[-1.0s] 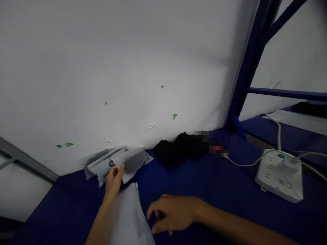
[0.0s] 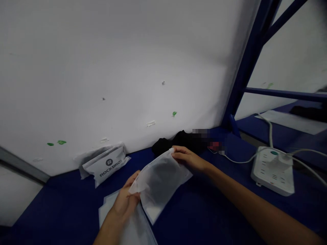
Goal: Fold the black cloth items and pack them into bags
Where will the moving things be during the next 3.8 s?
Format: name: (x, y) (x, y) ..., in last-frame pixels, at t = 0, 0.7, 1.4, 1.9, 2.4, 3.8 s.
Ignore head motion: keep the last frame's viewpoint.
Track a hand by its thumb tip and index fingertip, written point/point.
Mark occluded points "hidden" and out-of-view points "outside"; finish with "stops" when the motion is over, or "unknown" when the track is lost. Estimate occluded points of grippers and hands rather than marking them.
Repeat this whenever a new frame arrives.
plain frosted zip bag: (161, 182) (180, 218) (179, 168) (162, 163) (158, 193) (153, 171)
small black cloth item: (162, 178) (175, 221) (179, 168) (162, 165) (157, 191) (150, 172)
left hand: (139, 191)/(142, 178) (160, 191)/(160, 206) (162, 190)/(157, 205) (146, 173)/(146, 172) (139, 167)/(139, 166) unknown
right hand: (171, 155)/(175, 158) (169, 197)/(172, 196) (188, 142)/(189, 143) (177, 151)/(181, 158) (164, 170)/(171, 178) (158, 171)/(153, 168)

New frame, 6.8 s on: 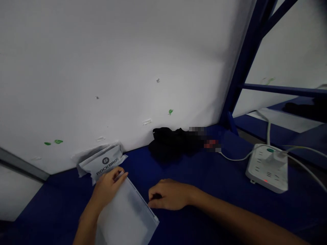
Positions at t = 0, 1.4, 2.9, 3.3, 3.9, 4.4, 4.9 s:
plain frosted zip bag: (125, 216) (129, 227) (116, 223) stops
ROCKBROS zip bag: (102, 163) (102, 163) (102, 163) (109, 163) (138, 173) (158, 210) (159, 216)
left hand: (126, 173)/(123, 176) (142, 189)/(144, 194) (96, 166)/(90, 163) (103, 164)/(99, 164) (127, 175)/(124, 168) (135, 204)/(145, 194) (154, 194)/(151, 203)
right hand: (150, 207)/(152, 206) (153, 199)/(154, 202) (154, 226)/(148, 225) (153, 226)/(147, 224) (158, 155)/(163, 155) (163, 177)/(168, 180) (152, 194)/(159, 202)

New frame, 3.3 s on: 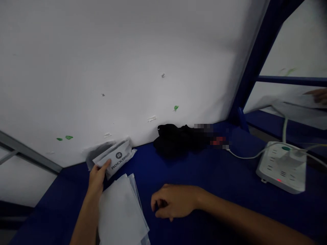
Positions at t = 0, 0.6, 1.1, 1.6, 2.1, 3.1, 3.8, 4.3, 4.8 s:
ROCKBROS zip bag: (115, 158) (144, 167) (164, 203) (165, 209) (170, 213) (168, 183) (170, 183) (162, 188) (160, 187)
left hand: (110, 158)/(106, 159) (133, 169)/(130, 162) (141, 196)/(151, 188) (159, 188)/(156, 197) (162, 189)/(152, 199) (151, 175)/(154, 175) (152, 174)/(151, 180) (154, 180)/(142, 189) (153, 180)/(140, 184)
right hand: (158, 218)/(153, 216) (164, 151)/(168, 151) (169, 172)/(174, 175) (157, 188)/(164, 196) (164, 174)/(171, 180) (172, 154)/(179, 156) (177, 152)/(184, 156) (160, 179)/(153, 177) (159, 175)/(159, 177)

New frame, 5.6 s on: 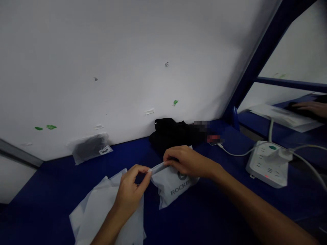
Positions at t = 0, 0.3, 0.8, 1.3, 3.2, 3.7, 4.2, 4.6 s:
ROCKBROS zip bag: (174, 182) (169, 180) (176, 185) (174, 195) (149, 167) (145, 165) (154, 170) (150, 167)
long black cloth item: hidden hidden (177, 169) (173, 177) (168, 147) (229, 127) (164, 126) (167, 133)
left hand: (149, 172)/(150, 172) (143, 165)/(144, 164) (150, 171)/(151, 170) (150, 171)/(150, 168) (114, 156)/(119, 162) (113, 155)/(116, 166) (123, 157)/(125, 167) (120, 156)/(122, 165)
right hand: (166, 163)/(166, 165) (167, 158)/(164, 161) (176, 178)/(170, 166) (174, 189)/(175, 182) (189, 138)/(184, 144) (202, 125)/(202, 130) (179, 135)/(172, 132) (164, 154)/(158, 148)

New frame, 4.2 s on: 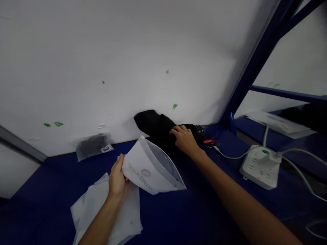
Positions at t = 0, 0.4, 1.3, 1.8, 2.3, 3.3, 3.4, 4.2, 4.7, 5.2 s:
ROCKBROS zip bag: (152, 169) (149, 165) (144, 173) (158, 187) (145, 176) (118, 215) stops
frosted zip bag with label: (93, 146) (93, 146) (93, 146) (93, 146) (93, 146) (93, 146) (93, 146) (93, 146) (98, 147) (140, 159)
black cloth item: (92, 145) (92, 145) (92, 145) (92, 145) (92, 145) (92, 145) (92, 145) (92, 145) (97, 146) (141, 158)
left hand: (124, 154)/(126, 164) (121, 153)/(123, 162) (127, 153)/(122, 155) (135, 158)/(129, 163) (125, 153)/(125, 156) (115, 154)/(113, 155) (127, 158)/(125, 158) (94, 156)/(92, 155) (97, 148)/(96, 150) (133, 173)/(132, 165)
right hand: (177, 137)/(170, 134) (162, 152)/(156, 147) (155, 177)/(154, 179) (159, 150)/(163, 157) (155, 161)/(160, 169) (142, 211)/(149, 209) (145, 219)/(149, 211) (146, 219)/(146, 211) (144, 215)/(144, 210) (163, 148)/(167, 156)

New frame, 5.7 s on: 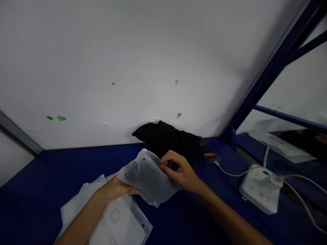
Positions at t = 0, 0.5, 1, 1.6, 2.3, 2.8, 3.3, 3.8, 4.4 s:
frosted zip bag with label: (149, 178) (151, 179) (152, 164) (143, 189) hidden hidden (140, 191) (143, 208) (151, 213)
black cloth item: (150, 178) (151, 179) (166, 150) (170, 182) (178, 160) (182, 177) (182, 196) stops
left hand: (139, 190)/(143, 172) (139, 166)/(139, 162) (134, 160)/(137, 162) (136, 165)/(140, 166) unknown
right hand: (162, 165)/(160, 166) (153, 178)/(149, 169) (169, 154)/(168, 152) (160, 171)/(156, 160) (195, 146)/(204, 151) (185, 149)/(190, 155) (158, 175)/(151, 177) (159, 165)/(164, 177) (156, 173)/(156, 179)

